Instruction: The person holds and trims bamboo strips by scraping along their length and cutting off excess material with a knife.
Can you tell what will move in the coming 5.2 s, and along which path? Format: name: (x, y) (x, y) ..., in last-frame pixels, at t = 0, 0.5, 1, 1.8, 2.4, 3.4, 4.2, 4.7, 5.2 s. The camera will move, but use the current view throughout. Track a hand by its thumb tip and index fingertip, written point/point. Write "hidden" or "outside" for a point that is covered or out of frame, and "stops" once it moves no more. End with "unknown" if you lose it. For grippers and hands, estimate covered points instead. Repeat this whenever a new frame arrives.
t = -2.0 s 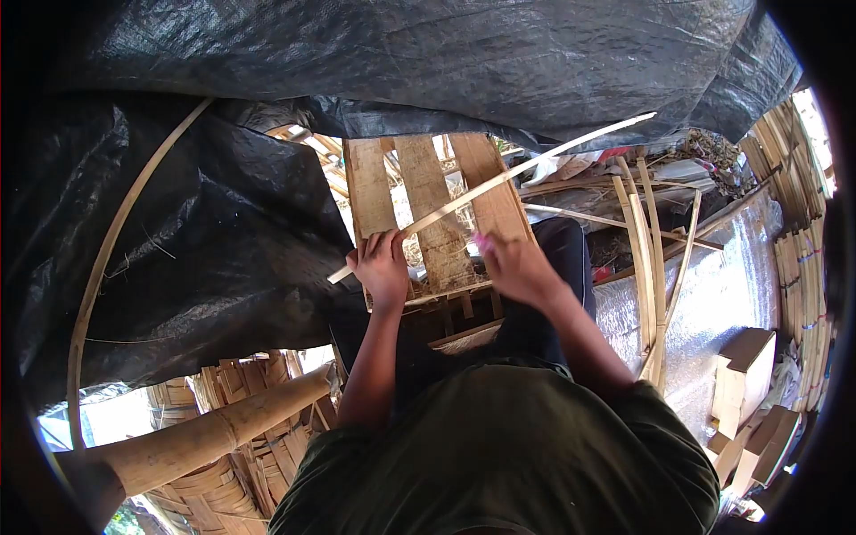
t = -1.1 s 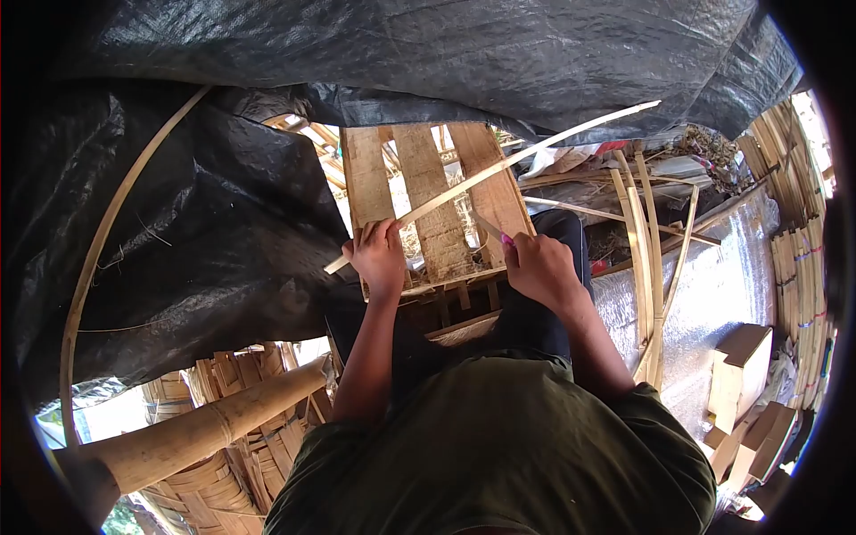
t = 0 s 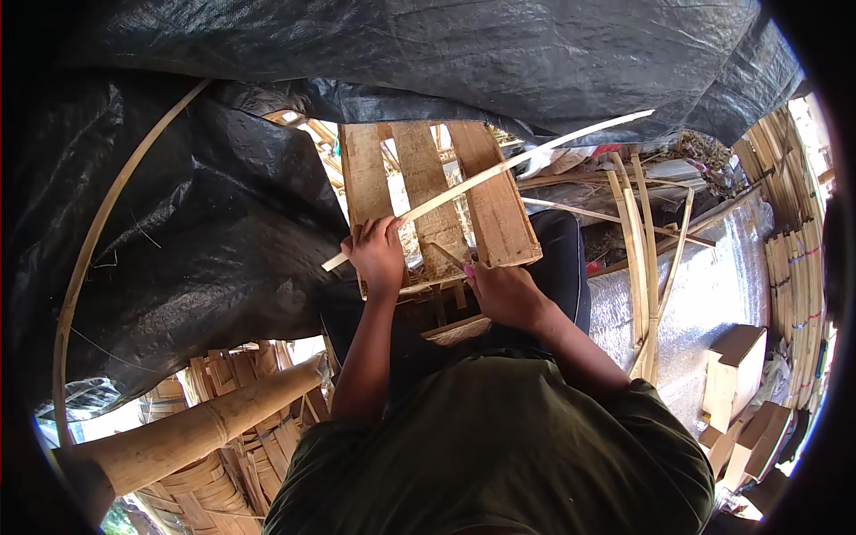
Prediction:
long pale bamboo strip: (487, 174) (499, 185) (506, 188) (505, 190) (498, 192) stops
knife with pink handle: (465, 267) (503, 224) (487, 178) (508, 195) (518, 193) (518, 194) (489, 204) (487, 202) (502, 193)
right hand: (473, 271)/(486, 277) (511, 236)/(518, 244) (496, 190)/(494, 183) (509, 197)/(511, 213) (509, 198)/(509, 219) (498, 211)/(505, 219) (495, 213)/(496, 223) (482, 212)/(485, 224) (480, 213)/(481, 220)

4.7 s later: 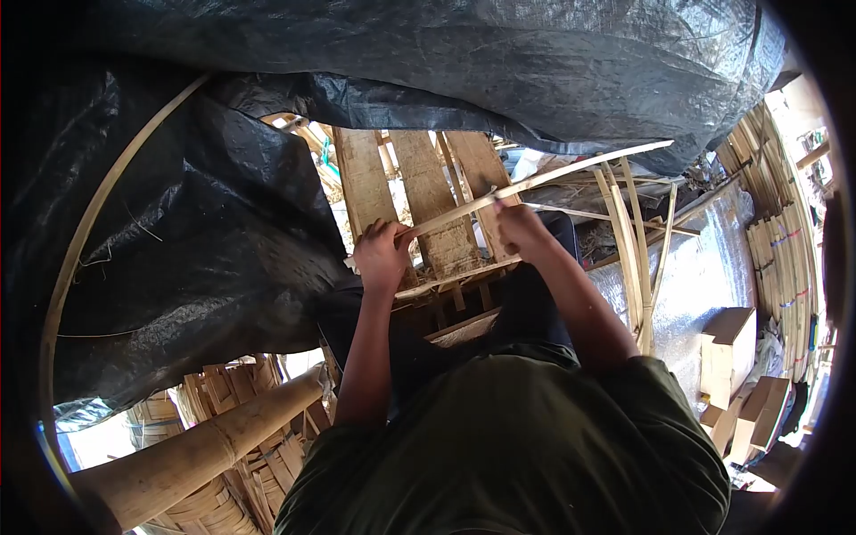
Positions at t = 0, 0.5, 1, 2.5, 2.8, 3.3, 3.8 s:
long pale bamboo strip: (508, 191) (509, 192) (508, 192) (509, 188) (510, 188) (518, 187) (526, 187)
knife with pink handle: (498, 202) (509, 193) (479, 210) (470, 205) (468, 208) (505, 187) (529, 174)
right hand: (493, 211)/(495, 223) (489, 213)/(489, 220) (476, 216)/(475, 232) (461, 215)/(457, 227) (459, 210)/(453, 226) (503, 197)/(512, 180) (532, 182)/(534, 173)

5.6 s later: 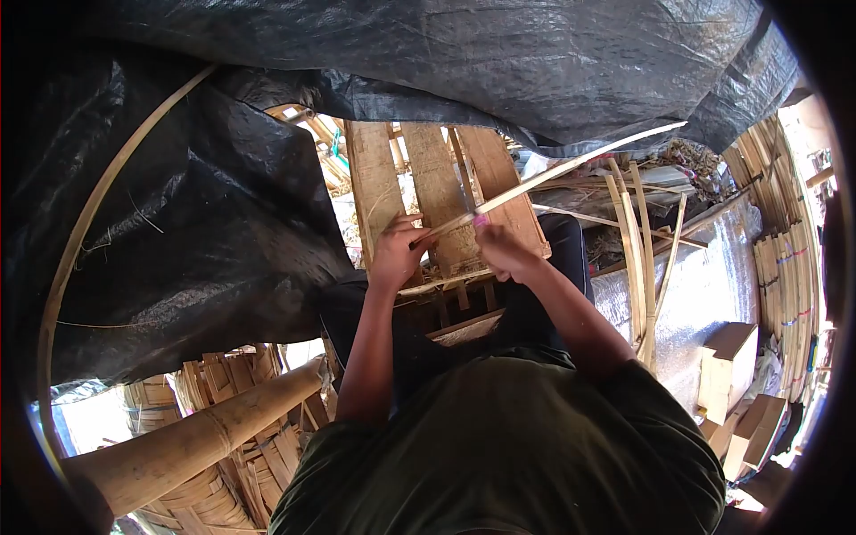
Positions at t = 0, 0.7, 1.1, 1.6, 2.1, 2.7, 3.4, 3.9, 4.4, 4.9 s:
long pale bamboo strip: (524, 187) (524, 189) (526, 188) (533, 188) (551, 185) (552, 187) (551, 184) (555, 182) (550, 178) (534, 187)
knife with pink handle: (477, 217) (460, 187) (379, 184) (443, 165) (521, 197) (524, 205) (544, 192) (537, 193) (535, 187) (545, 185)
left hand: (434, 238)/(429, 229) (435, 239)/(431, 232) (433, 241)/(430, 233) (437, 237)/(430, 232) (433, 231)/(430, 231) (431, 230)/(423, 229) (425, 231)/(419, 231) (426, 230)/(418, 230) (422, 235)/(415, 230) (418, 222)/(412, 222)
right hand: (488, 227)/(487, 236) (455, 207)/(462, 195) (398, 197)/(397, 190) (439, 184)/(450, 178) (520, 210)/(524, 217) (527, 216)/(529, 220) (548, 191)/(548, 204) (546, 190)/(546, 205) (541, 184)/(544, 199) (550, 184)/(550, 197)

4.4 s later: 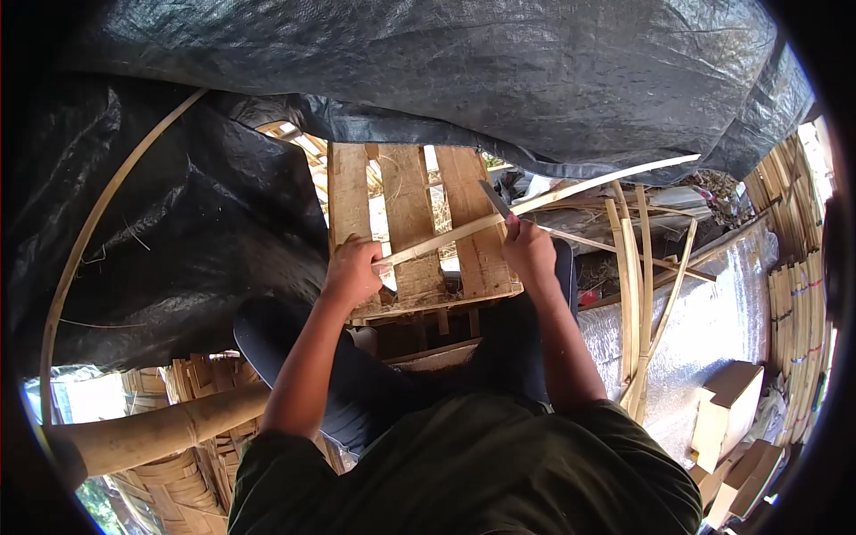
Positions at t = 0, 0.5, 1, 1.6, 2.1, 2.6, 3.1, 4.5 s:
long pale bamboo strip: (524, 207) (504, 217) (501, 217) (508, 219) (511, 225) (516, 221) (509, 218) (503, 217)
knife with pink handle: (510, 217) (523, 213) (523, 214) (521, 211) (518, 207) (518, 207) (529, 219) (524, 215)
left hand: (382, 264)/(375, 259) (382, 250)/(374, 251) (381, 249)/(375, 249) (383, 244)/(376, 244) (386, 244)/(377, 244) (386, 245)/(377, 244) (379, 256)/(376, 254) (379, 252)/(375, 251)

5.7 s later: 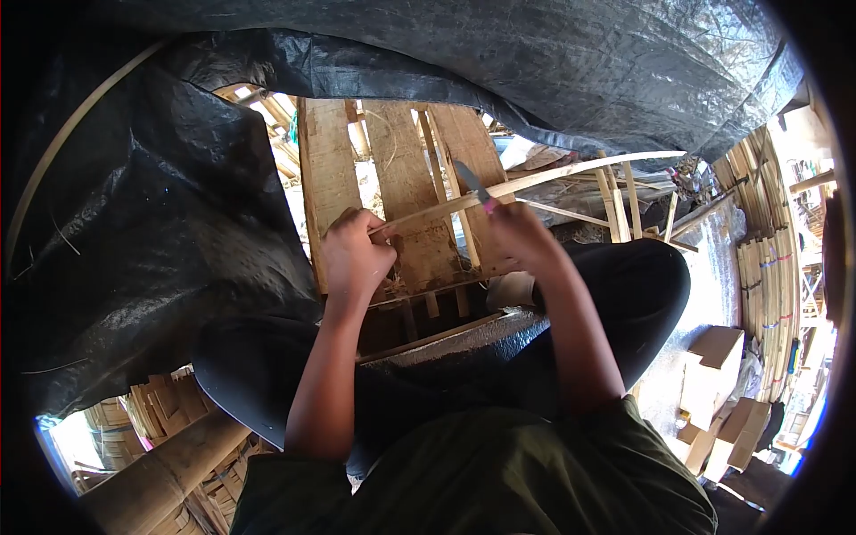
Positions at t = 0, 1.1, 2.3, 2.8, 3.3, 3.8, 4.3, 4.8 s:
long pale bamboo strip: (524, 182) (513, 186) (517, 196) (516, 199) (514, 205) (514, 202) (517, 202) (521, 205)
knife with pink handle: (487, 201) (530, 182) (456, 216) (458, 210) (458, 215) (484, 211) (478, 211) (454, 224)
left hand: (382, 229)/(378, 229) (389, 230)/(388, 231) (414, 229)/(407, 219) (407, 230)/(399, 214) (410, 235)/(410, 223) (419, 237)/(417, 223) (415, 237)/(417, 219) (404, 237)/(414, 234)
right hand: (496, 204)/(496, 225) (515, 198)/(512, 211) (464, 213)/(464, 238) (459, 220)/(453, 246) (461, 221)/(458, 245) (477, 214)/(474, 236) (482, 213)/(478, 239) (458, 233)/(454, 249)

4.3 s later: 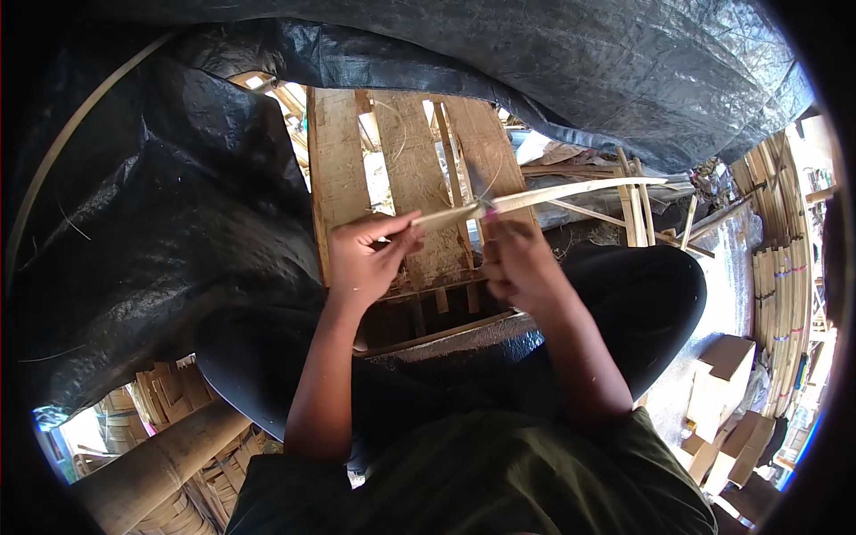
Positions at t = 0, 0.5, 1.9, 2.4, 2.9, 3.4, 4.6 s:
knife with pink handle: (487, 206) (462, 218) (455, 212) (483, 191) (465, 194) stops
thin bamboo shaving: hidden hidden hidden (348, 241) (350, 242) (292, 225) (298, 191)
left hand: (420, 232)/(423, 213) (410, 231)/(419, 227) (403, 224)/(409, 216) (398, 219)/(397, 211) (403, 223)/(405, 209) (345, 201)/(355, 207) (340, 201)/(326, 201)
right hand: (491, 208)/(486, 235) (465, 228)/(461, 245) (456, 215)/(449, 241) (471, 205)/(489, 186) (461, 210)/(471, 205) stops

